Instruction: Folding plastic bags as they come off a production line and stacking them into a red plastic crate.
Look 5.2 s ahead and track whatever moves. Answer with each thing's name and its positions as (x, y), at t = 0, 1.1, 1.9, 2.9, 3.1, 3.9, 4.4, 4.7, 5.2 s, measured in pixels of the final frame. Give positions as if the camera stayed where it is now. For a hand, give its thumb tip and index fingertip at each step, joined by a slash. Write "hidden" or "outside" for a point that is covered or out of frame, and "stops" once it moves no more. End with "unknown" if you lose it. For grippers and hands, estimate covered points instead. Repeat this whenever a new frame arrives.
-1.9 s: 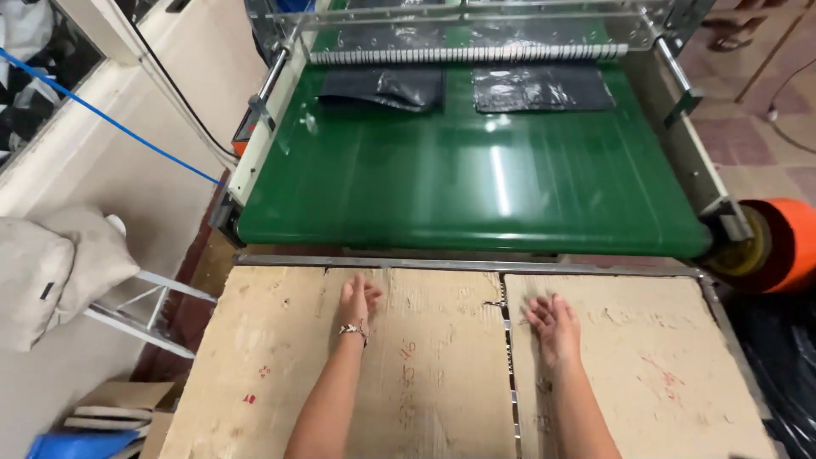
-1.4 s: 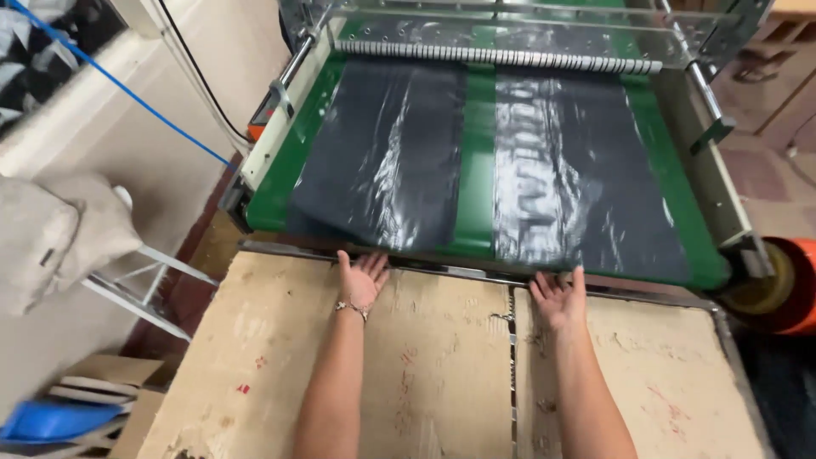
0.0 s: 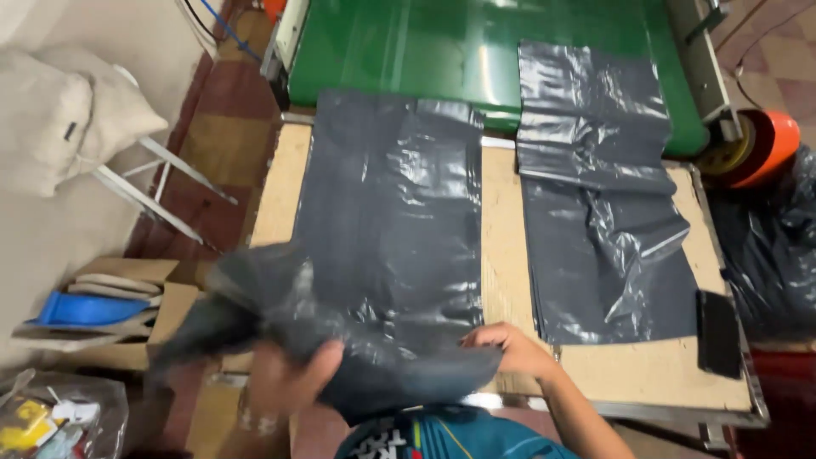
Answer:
black plastic bag: (383, 261) (397, 208) (406, 239) (410, 274) (407, 284) (419, 294) (418, 296) (418, 305) (443, 313)
left hand: (338, 343)/(323, 312) (322, 285)/(313, 295) (426, 282)/(404, 248) (335, 233)/(355, 234) (318, 239)/(305, 225) (423, 294)/(419, 262) (382, 335)/(368, 294) (353, 363)/(343, 340) (394, 278)/(396, 304)
right hand: (471, 363)/(475, 357) (469, 277)/(483, 275) (489, 232)/(521, 214) (504, 275)/(494, 267) (491, 296)/(491, 297) (392, 275)/(407, 244) (393, 308)/(402, 275) (431, 333)/(446, 301) (454, 368)/(447, 379)

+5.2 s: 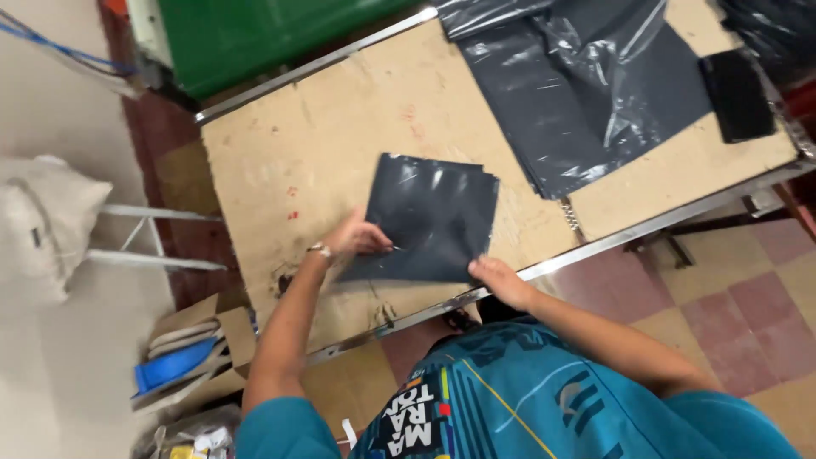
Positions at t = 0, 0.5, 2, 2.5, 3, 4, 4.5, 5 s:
black plastic bag: (427, 221) (392, 232) (369, 237) stops
black plastic bag: (567, 64) (567, 64) outside (740, 118) (668, 87) (554, 80) (584, 120) (595, 129)
left hand: (372, 211)/(389, 233) (339, 234)/(324, 228) (566, 144)/(549, 129) (635, 292)/(629, 293) (505, 96)/(507, 105) (548, 103)/(543, 91) (447, 105)/(475, 115) (493, 140)/(463, 125)
right hand: (467, 264)/(466, 276) (528, 205)/(518, 207) outside outside (768, 29)/(774, 22) (574, 24)/(592, 8) (673, 104)/(672, 97) (674, 114)/(649, 100)

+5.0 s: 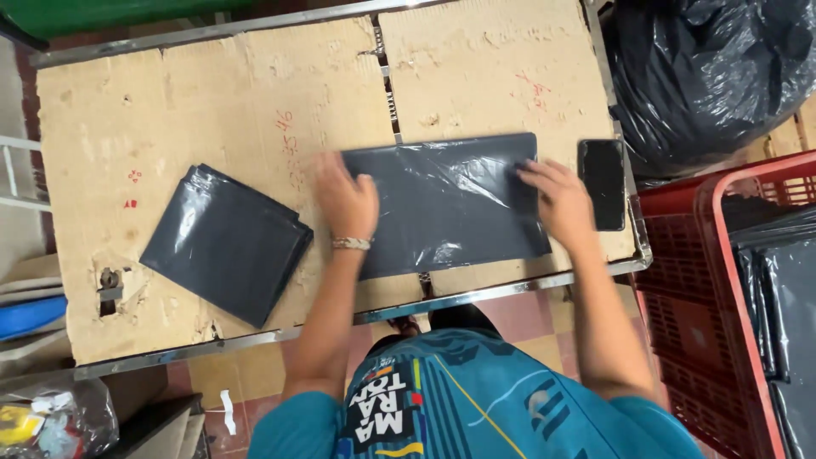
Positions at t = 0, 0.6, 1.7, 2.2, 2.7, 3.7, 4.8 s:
black plastic bag: (444, 204) (433, 207) (488, 216) (498, 212) (269, 243) (257, 278) outside
left hand: (367, 178)/(337, 155) (402, 249)/(376, 213) (440, 193)/(421, 195) (469, 182)/(450, 176) (201, 245)/(166, 249) (239, 257)/(230, 232) outside
right hand: (534, 198)/(514, 179) (450, 195)/(459, 163) (519, 253)/(510, 255) (522, 260)/(522, 255) (336, 254)/(338, 241) (266, 278)/(296, 208) outside

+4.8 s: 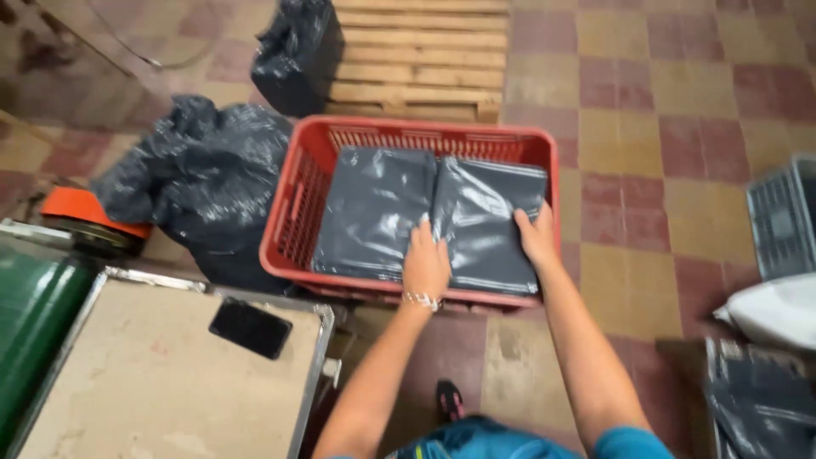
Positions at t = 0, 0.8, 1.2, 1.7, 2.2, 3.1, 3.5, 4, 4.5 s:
black plastic bag: hidden hidden outside outside outside outside outside (54, 448) (54, 448)
left hand: (443, 242)/(428, 221) (435, 263)/(429, 230) (514, 282)/(469, 226) (497, 277)/(474, 227) (360, 450)/(371, 433) outside outside outside outside
right hand: (518, 207)/(532, 197) (524, 203)/(528, 206) (448, 203)/(450, 162) (439, 200)/(446, 167) (417, 210)/(420, 165) (63, 424)/(78, 432) (15, 391)/(44, 390) outside outside

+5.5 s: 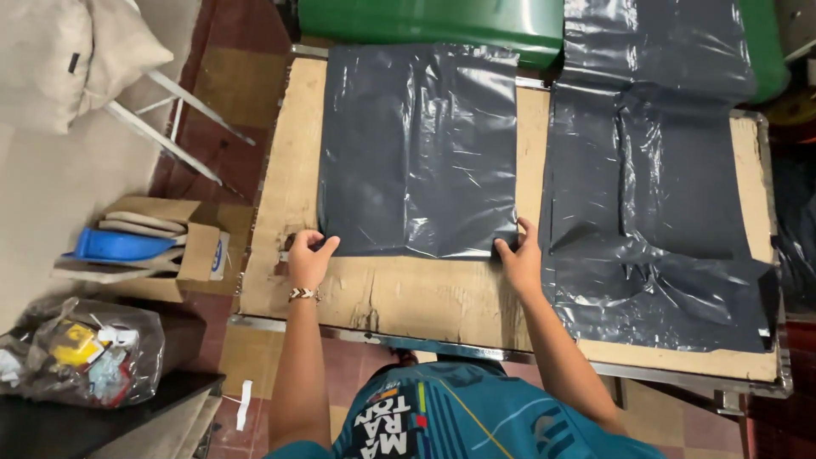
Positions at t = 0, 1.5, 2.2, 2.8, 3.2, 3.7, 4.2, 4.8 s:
black plastic bag: (418, 153) (415, 192) (414, 216) (410, 251) (406, 251) (412, 252) (423, 272) (390, 271)
left hand: (340, 242)/(320, 240) (434, 222)/(420, 184) (328, 151)/(381, 167) (330, 197)/(317, 181) (421, 228)/(415, 195) (347, 312)/(334, 294) (355, 246)/(360, 253) (517, 240)/(514, 205)
right hand: (497, 243)/(520, 219) (496, 158)/(531, 136) (473, 164)/(477, 159) (496, 285)/(485, 285) (414, 227)/(422, 197) (394, 299)/(406, 250) (444, 331)/(433, 339) (755, 263)/(766, 257)

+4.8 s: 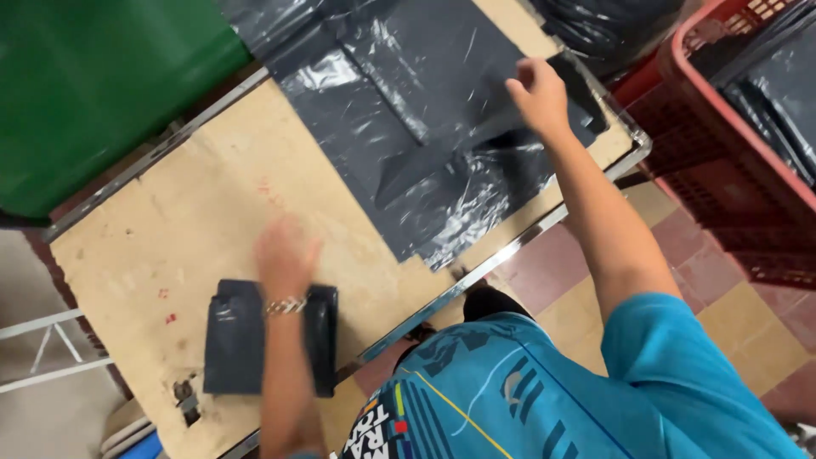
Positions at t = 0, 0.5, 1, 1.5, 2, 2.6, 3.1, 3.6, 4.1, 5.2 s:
black plastic bag: (408, 102) (404, 89) (403, 96) (402, 92) (395, 78) (353, 63) (425, 233) (395, 156) stops
left hand: (318, 243)/(288, 220) (469, 215)/(454, 188) (423, 240)/(395, 214) (380, 259)/(367, 218) (415, 216)/(402, 165) (395, 189)/(390, 170) (375, 376)/(387, 360) (302, 195)/(300, 199) (374, 278)/(364, 279) (318, 152)/(355, 148)
right hand: (509, 85)/(516, 72) (469, 74)/(497, 43) (479, 83)/(496, 64) (490, 68)/(494, 13) (470, 30)/(480, 21) (516, 33)/outside (666, 160)/(638, 142) (451, 67)/(451, 69) (525, 183)/(529, 174) (417, 46)/(408, 37)

